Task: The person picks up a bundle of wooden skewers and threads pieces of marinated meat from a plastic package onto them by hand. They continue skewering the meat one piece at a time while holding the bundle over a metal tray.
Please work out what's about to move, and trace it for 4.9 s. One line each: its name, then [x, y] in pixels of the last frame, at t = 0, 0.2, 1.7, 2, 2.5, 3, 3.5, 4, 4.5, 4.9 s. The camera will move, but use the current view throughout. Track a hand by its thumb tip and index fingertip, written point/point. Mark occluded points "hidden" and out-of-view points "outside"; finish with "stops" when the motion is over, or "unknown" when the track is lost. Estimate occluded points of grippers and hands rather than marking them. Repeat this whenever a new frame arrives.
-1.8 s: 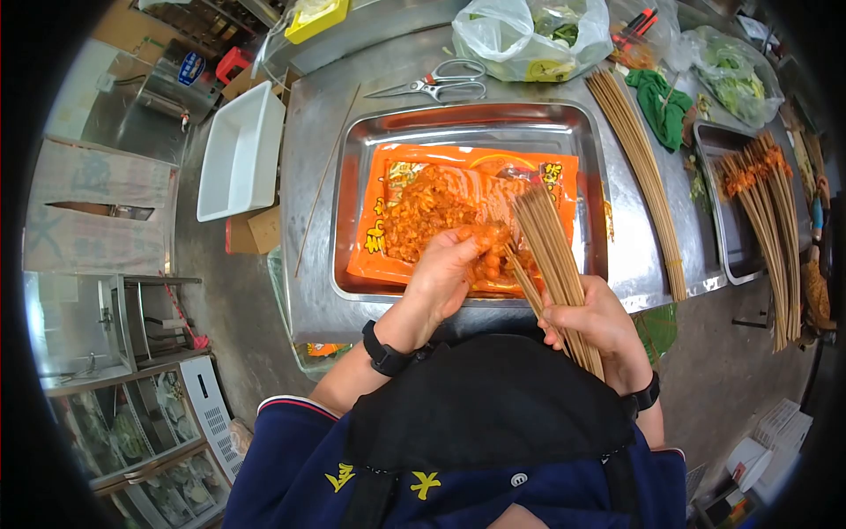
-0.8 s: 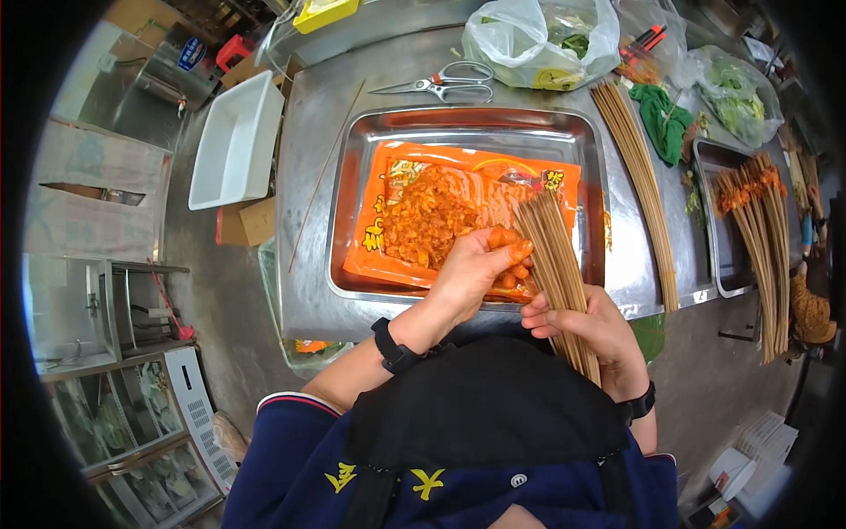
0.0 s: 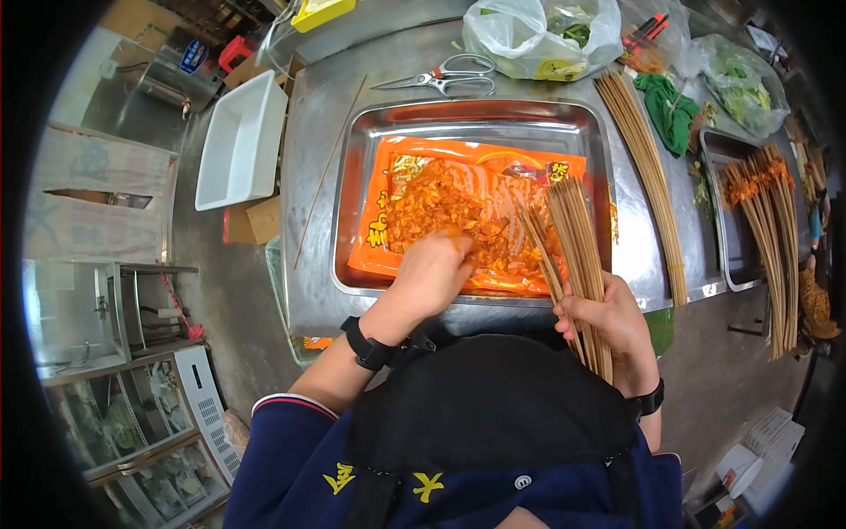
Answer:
bundle of wooden skewers: [582, 275] [581, 276] hidden [562, 279] [568, 277] [576, 276] [565, 275] stops
marinated meat piece: hidden [472, 245] [485, 210] [493, 213] [528, 252] [533, 250] hidden hidden hidden hidden
left hand: [468, 262]/[467, 250] [477, 267]/[468, 258] [472, 204]/[485, 203] [474, 209]/[488, 204] [518, 246]/[529, 247] [529, 240]/[529, 243] [523, 236]/[527, 243] [520, 235]/[524, 243] [425, 251]/[432, 232] [439, 256]/[437, 249]

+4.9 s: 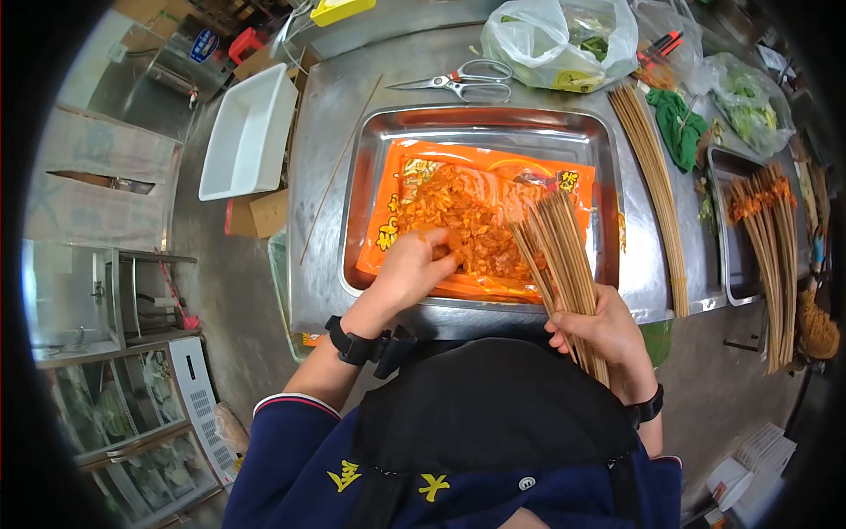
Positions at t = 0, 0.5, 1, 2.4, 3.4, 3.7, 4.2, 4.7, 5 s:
marinated meat piece: hidden [453, 252] [478, 232] [496, 246] [489, 230] [490, 229] [489, 231] [494, 240] [512, 260]
left hand: [450, 260]/[447, 252] [456, 264]/[451, 252] [456, 216]/[473, 211] [491, 240]/[501, 233] [475, 227]/[492, 218] [479, 224]/[494, 215] [480, 231]/[495, 224] [490, 242]/[504, 233] [504, 251]/[512, 251]
right hand: [555, 315]/[554, 309] [551, 319]/[549, 312] [543, 327]/[544, 321] [550, 321]/[547, 318] [549, 327]/[547, 324] [553, 327]/[550, 323] [549, 330]/[547, 327] [554, 326]/[550, 319] [554, 326]/[551, 317]

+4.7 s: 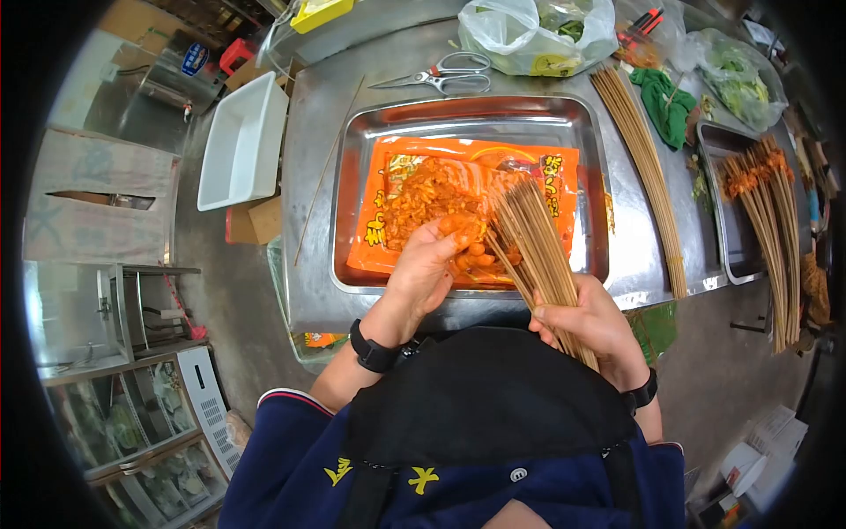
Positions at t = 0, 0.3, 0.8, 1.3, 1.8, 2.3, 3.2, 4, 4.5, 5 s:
bundle of wooden skewers: [549, 268] [551, 268] [559, 266] [569, 265] [547, 268] [568, 261] [570, 261] [570, 260] [560, 263] [566, 259]
marinated meat piece: [473, 227] [492, 246] [511, 262] [512, 242] hidden hidden hidden hidden hidden hidden
left hand: [468, 229]/[483, 220] [483, 237]/[492, 237] [502, 262]/[514, 255] [512, 238]/[517, 242] [500, 228]/[507, 230] [491, 221]/[495, 223] [494, 231]/[504, 221] [495, 224]/[508, 220] [485, 213]/[491, 215] [485, 212]/[493, 217]
right hand: [539, 311]/[536, 304] [538, 311]/[537, 303] [541, 305]/[537, 297] [555, 306]/[549, 288] [534, 303]/[524, 288] [548, 293]/[548, 282] [552, 297]/[552, 281] [551, 296]/[553, 284] [540, 298]/[540, 285] [547, 294]/[549, 281]

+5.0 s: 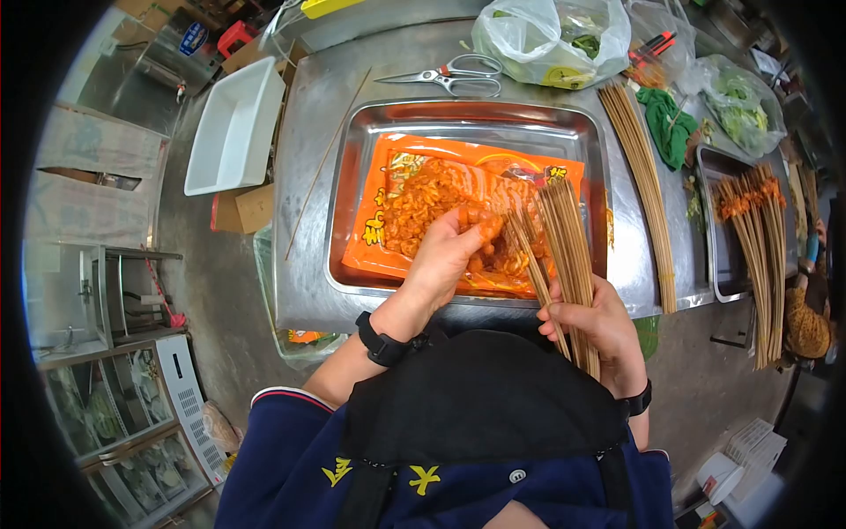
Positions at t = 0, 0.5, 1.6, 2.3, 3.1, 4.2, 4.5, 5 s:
bundle of wooden skewers: [571, 272] [571, 273] [565, 279] [563, 266] [568, 266] [577, 277] [558, 278] [546, 276]
marinated meat piece: hidden hidden hidden hidden hidden hidden [408, 240] [471, 213]
left hand: [495, 221]/[502, 226] [513, 243]/[521, 247] [477, 202]/[482, 186] [493, 219]/[496, 204] [494, 220]/[500, 222] [393, 244]/[391, 235] [416, 264]/[413, 246] [453, 226]/[464, 220]
right hand: [552, 306]/[553, 292] [549, 310]/[555, 297] [549, 323]/[549, 313] [546, 301]/[545, 292] [545, 301]/[546, 291] [559, 309]/[561, 298] [541, 312]/[543, 303] [535, 316]/[533, 306]

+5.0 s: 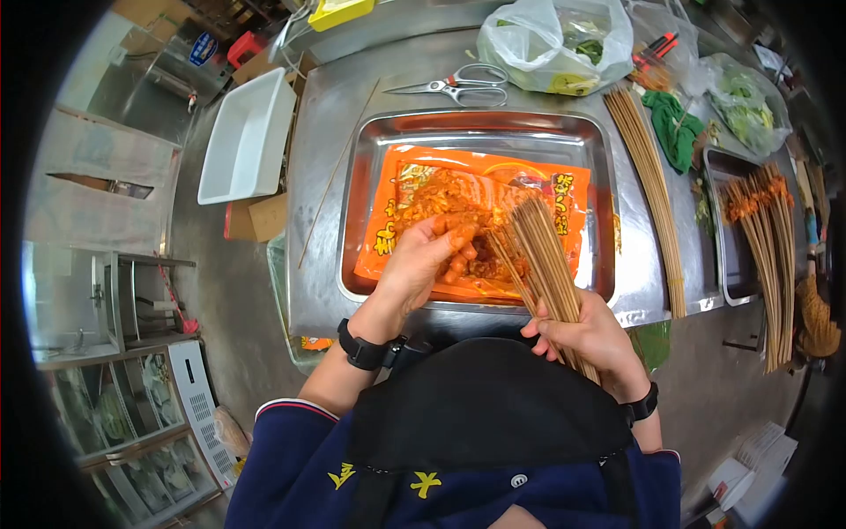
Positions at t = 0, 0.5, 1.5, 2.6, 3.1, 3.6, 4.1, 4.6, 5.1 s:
bundle of wooden skewers: [553, 283] [555, 284] [556, 285] [564, 285] [562, 286] [561, 286] [563, 286] [574, 287] [571, 287]
marinated meat piece: [478, 222] [484, 227] [490, 231] [516, 254] [494, 230] [493, 230] [501, 243] [526, 276] hidden
left hand: [461, 235]/[472, 229] [471, 222]/[484, 218] [480, 226]/[489, 225] [511, 258]/[519, 243] [476, 223]/[492, 221] [479, 225]/[492, 218] [493, 243]/[505, 239] [525, 266]/[527, 267] [525, 253]/[527, 249]

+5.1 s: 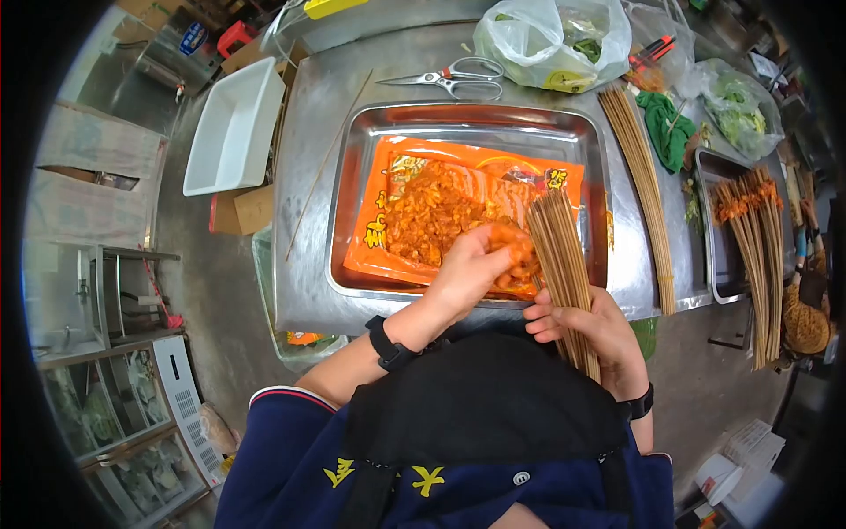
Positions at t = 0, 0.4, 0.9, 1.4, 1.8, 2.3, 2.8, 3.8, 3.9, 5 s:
bundle of wooden skewers: [567, 282] [571, 279] [585, 274] [576, 276] [566, 275] [565, 275] [564, 274] [569, 273] [580, 274] [565, 276]
marinated meat piece: hidden hidden hidden [475, 206] [480, 213] [488, 222] [486, 217] [524, 263] [526, 263] hidden
left hand: [522, 247]/[523, 243] [524, 252]/[523, 255] [422, 211]/[426, 205] [470, 217]/[469, 203] [476, 218]/[481, 207] [473, 211]/[490, 221] [470, 212]/[485, 206] [523, 255]/[527, 261] [525, 254]/[528, 261] [519, 227]/[524, 233]
right hand: [554, 312]/[542, 297] [554, 308]/[548, 296] [571, 295]/[571, 285] [559, 303]/[559, 292] [550, 307]/[549, 300] unknown

